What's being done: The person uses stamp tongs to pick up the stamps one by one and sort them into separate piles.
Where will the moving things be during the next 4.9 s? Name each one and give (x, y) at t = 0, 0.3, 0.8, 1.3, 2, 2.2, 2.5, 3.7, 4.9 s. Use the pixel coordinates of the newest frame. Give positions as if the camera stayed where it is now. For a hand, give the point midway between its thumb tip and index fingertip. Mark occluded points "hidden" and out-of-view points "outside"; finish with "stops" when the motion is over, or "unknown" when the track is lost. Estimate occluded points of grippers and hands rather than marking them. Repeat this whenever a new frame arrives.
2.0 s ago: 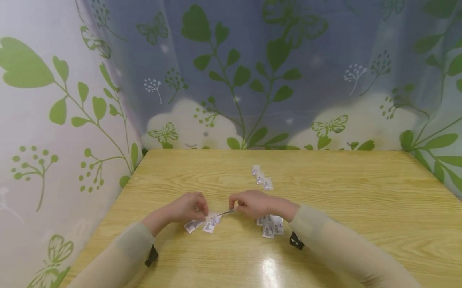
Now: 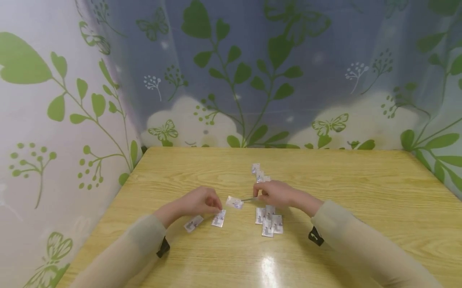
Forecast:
metal stamp tongs: (250, 199) (252, 201) (250, 207) (249, 208) (247, 198) (248, 198) (260, 186) (280, 166) (275, 178)
pale translucent stamp: (235, 202) (237, 203) (236, 205) (235, 206) (235, 206) (236, 205) (247, 194) (268, 172) (265, 175)
left hand: (221, 209) (228, 204) (231, 202) (232, 203) (232, 202) (228, 201) (219, 209) (217, 213) (216, 213)
right hand: (255, 196) (256, 197) (256, 203) (254, 203) (251, 195) (253, 193) (264, 183) (282, 163) (278, 177)

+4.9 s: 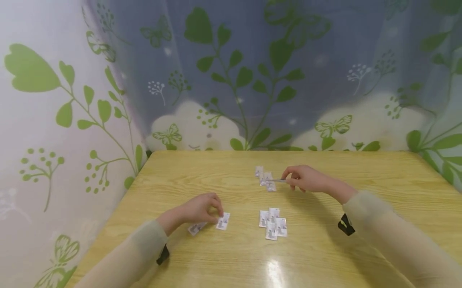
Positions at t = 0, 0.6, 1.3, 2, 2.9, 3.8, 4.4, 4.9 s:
metal stamp tongs: (279, 181) (256, 205) (239, 213) (238, 213) (264, 197) (300, 205) (305, 203) (281, 208)
white printed stamp: (223, 221) (223, 221) (223, 221) (224, 220) (249, 204) (286, 213) stops
left hand: (220, 216) (220, 216) (220, 216) (220, 216) (196, 218) (195, 222) stops
right hand: (281, 179) (260, 202) (243, 211) (242, 208) (268, 195) (303, 201) (307, 199) (285, 205)

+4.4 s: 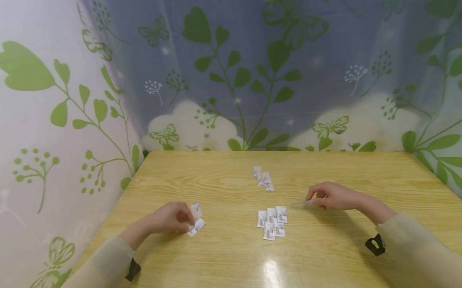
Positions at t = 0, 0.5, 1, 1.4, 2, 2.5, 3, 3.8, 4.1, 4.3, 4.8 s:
metal stamp tongs: (302, 203) (279, 209) (246, 206) (231, 215) (216, 220) (212, 221) (211, 219) (218, 217) (235, 202) (252, 188) (279, 183)
white printed stamp: (196, 227) (196, 227) (196, 227) (196, 227) (196, 227) (196, 227) (197, 228) (203, 224) (219, 209) (237, 193) (263, 187)
left hand: (193, 223) (193, 223) (194, 223) (194, 223) (193, 223) (193, 223) (195, 225) (195, 215) (196, 206) stops
right hand: (305, 199) (283, 205) (251, 204) (237, 211) (222, 216) (219, 215) (219, 214) (224, 211) (241, 199) (259, 185) (284, 182)

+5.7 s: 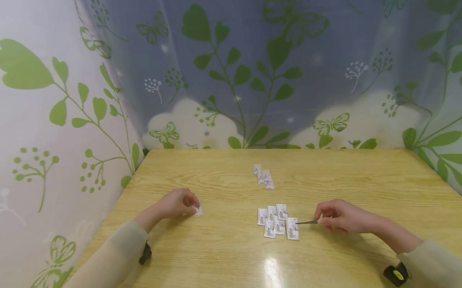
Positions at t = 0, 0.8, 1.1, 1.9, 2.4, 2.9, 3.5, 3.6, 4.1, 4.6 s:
metal stamp tongs: (308, 222) (305, 219) (308, 218) (263, 195) (239, 192) (223, 204) (211, 208) (211, 208) stops
right hand: (312, 217) (309, 215) (311, 214) (270, 194) (245, 190) (229, 200) (219, 203) stops

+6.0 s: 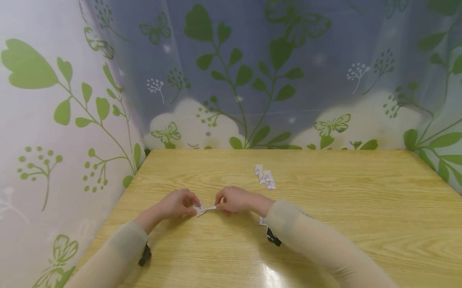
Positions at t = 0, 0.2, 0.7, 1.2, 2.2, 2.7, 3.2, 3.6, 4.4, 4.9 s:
metal stamp tongs: (211, 208) (210, 208) (211, 208) (231, 210) (230, 202) (228, 201) (236, 203) (232, 200) (234, 200) (266, 178)
pale translucent stamp: (199, 210) (199, 211) (200, 211) (216, 213) (222, 211) (221, 210) (221, 210) (221, 210) (223, 209) (251, 186)
left hand: (200, 206) (200, 206) (200, 206) (210, 201) (217, 209) (219, 207) (219, 207) (220, 208) (221, 206) (216, 196)
right hand: (218, 205) (217, 205) (219, 204) (236, 203) (236, 198) (234, 197) (241, 199) (239, 196) (240, 196) (268, 176)

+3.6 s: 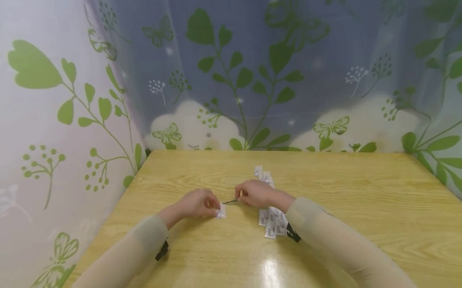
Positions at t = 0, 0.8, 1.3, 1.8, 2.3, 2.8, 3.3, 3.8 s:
metal stamp tongs: (232, 201) (234, 200) (265, 179) (279, 179) (275, 179) (281, 174) (313, 185) (335, 201)
pale translucent stamp: (221, 210) (223, 209) (250, 187) (263, 186) (260, 186) stops
left hand: (220, 209) (221, 207) (215, 197) (201, 202) (188, 203) (196, 201) (227, 199) (249, 202)
right hand: (238, 197) (240, 196) (267, 177) (279, 177) (274, 178) (284, 174) (313, 184) (336, 202)

